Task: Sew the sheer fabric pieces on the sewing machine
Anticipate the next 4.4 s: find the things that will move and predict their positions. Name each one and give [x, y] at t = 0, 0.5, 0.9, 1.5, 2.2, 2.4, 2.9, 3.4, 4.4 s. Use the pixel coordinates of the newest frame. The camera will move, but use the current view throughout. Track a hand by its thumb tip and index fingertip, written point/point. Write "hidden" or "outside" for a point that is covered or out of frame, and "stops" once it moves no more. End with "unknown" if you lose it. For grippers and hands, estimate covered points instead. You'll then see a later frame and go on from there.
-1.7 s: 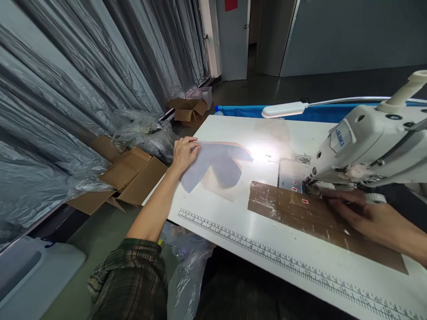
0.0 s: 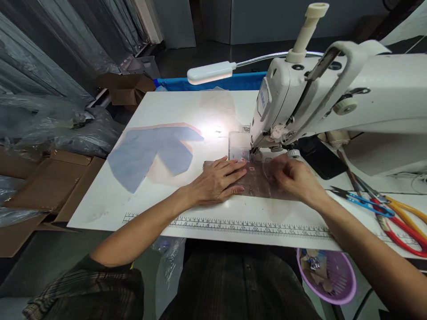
sheer pale pink fabric piece: [248, 180] [231, 178] [235, 179] [235, 179] [235, 180] [236, 180] [236, 179] [237, 174] [239, 175]
left hand: [245, 191]/[249, 175] [233, 178]/[226, 158] [226, 171]/[221, 151] [227, 168]/[219, 149] [228, 170]/[222, 152] [228, 171]/[222, 152] [228, 165]/[222, 150] [248, 172]/[249, 164] [246, 168]/[250, 156]
right hand: [268, 164]/[271, 175] [251, 175]/[243, 170] [256, 176]/[245, 168] [259, 179]/[247, 174] [258, 178]/[246, 173] [258, 178]/[245, 174] [258, 188]/[245, 185] [260, 184]/[247, 181] [261, 180]/[248, 174]

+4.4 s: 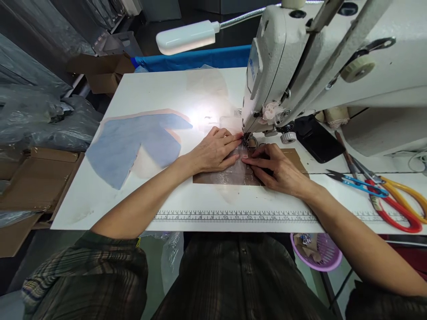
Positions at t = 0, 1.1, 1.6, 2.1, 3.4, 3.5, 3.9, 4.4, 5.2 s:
sheer pale pink fabric piece: [232, 164] [232, 163] [233, 161] [234, 151] [233, 154] [232, 153] [233, 153] [231, 147] [229, 146]
left hand: [238, 156]/[242, 144] [238, 166]/[241, 156] [235, 161]/[240, 151] [234, 169]/[237, 160] [237, 177]/[237, 180] [237, 178]/[238, 180] [236, 179]/[239, 181] [235, 182]/[240, 178] [235, 179]/[241, 167]
right hand: [254, 169]/[240, 163] [253, 169]/[240, 160] [255, 165]/[242, 154] [263, 156]/[251, 150] [256, 162]/[244, 155] [254, 164]/[242, 156] [254, 165]/[242, 158] [252, 165]/[242, 157] [253, 164]/[241, 154]

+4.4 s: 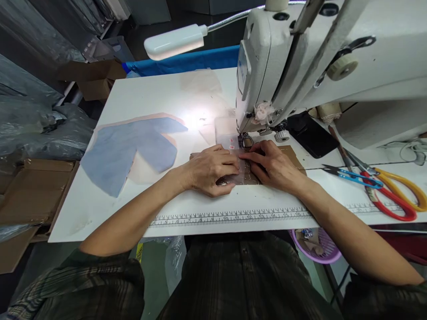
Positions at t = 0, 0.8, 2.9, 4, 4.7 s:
sheer pale pink fabric piece: [227, 148] [226, 147] [218, 123] [198, 95] [200, 101]
left hand: [234, 183]/[238, 179] [233, 180]/[238, 168] [232, 170]/[238, 144] [207, 97]/[207, 93] [194, 105]/[193, 106]

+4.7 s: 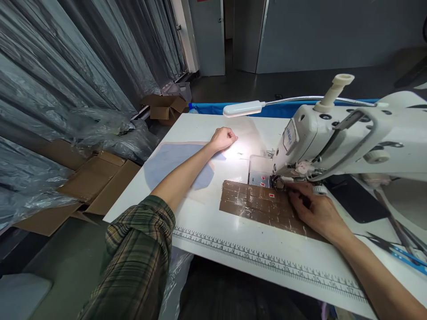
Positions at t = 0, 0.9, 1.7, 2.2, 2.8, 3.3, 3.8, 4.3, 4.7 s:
sheer pale pink fabric piece: [175, 163] [175, 163] [175, 163] [179, 170] [168, 177] [175, 177] [280, 253] [268, 229] [273, 213]
left hand: [235, 139]/[234, 140] [203, 142]/[202, 138] [165, 155]/[168, 155] [164, 153]/[165, 151] [182, 167]/[175, 153] [172, 155]/[169, 152] [168, 152]/[166, 145] [259, 223]/[293, 209] [251, 210]/[259, 195]

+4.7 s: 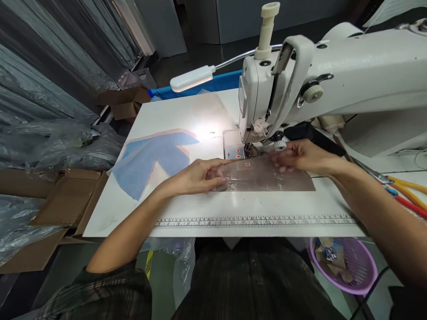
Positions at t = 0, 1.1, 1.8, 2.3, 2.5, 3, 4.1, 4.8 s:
sheer pale pink fabric piece: [248, 180] [234, 177] [225, 177] [229, 176] [229, 175] [229, 176] [235, 173] [237, 173]
left hand: [227, 184]/[234, 168] [223, 177]/[219, 157] [212, 181]/[210, 153] [214, 168]/[209, 149] [215, 168]/[208, 149] [217, 168]/[208, 149] [239, 163]/[245, 154] [240, 167]/[246, 155]
right hand: [273, 163]/[270, 162] [253, 177]/[240, 171] [247, 177]/[236, 169] [255, 171]/[241, 165] [255, 171]/[242, 167] [256, 174]/[242, 171] stops

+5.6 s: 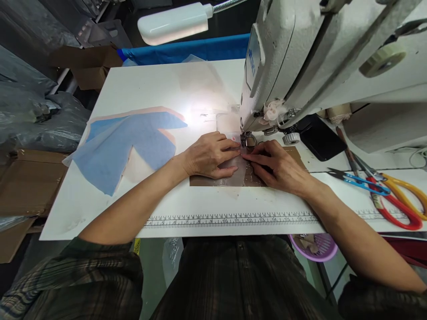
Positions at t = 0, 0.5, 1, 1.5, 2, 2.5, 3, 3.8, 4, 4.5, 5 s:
sheer pale pink fabric piece: [230, 165] [229, 162] [231, 147] [230, 151] [231, 152] [230, 143] [227, 145] [225, 141] [225, 140] [221, 128] [215, 118]
left hand: [235, 168]/[240, 158] [238, 161]/[238, 146] [235, 154]/[237, 134] [234, 185]/[238, 171] [235, 184]/[238, 179] [238, 184]/[236, 180] [236, 181]/[239, 171] [235, 176]/[241, 159] [234, 173]/[242, 155] [233, 168]/[240, 149] [234, 165]/[240, 145]
right hand: [253, 167]/[240, 159] [253, 167]/[240, 159] [260, 156]/[247, 148] [258, 161]/[241, 153] [255, 163]/[239, 158] [256, 163]/[240, 158] [254, 162]/[241, 152] [254, 165]/[241, 157] [254, 164]/[241, 155] [259, 159]/[247, 150] [266, 140]/[259, 146]

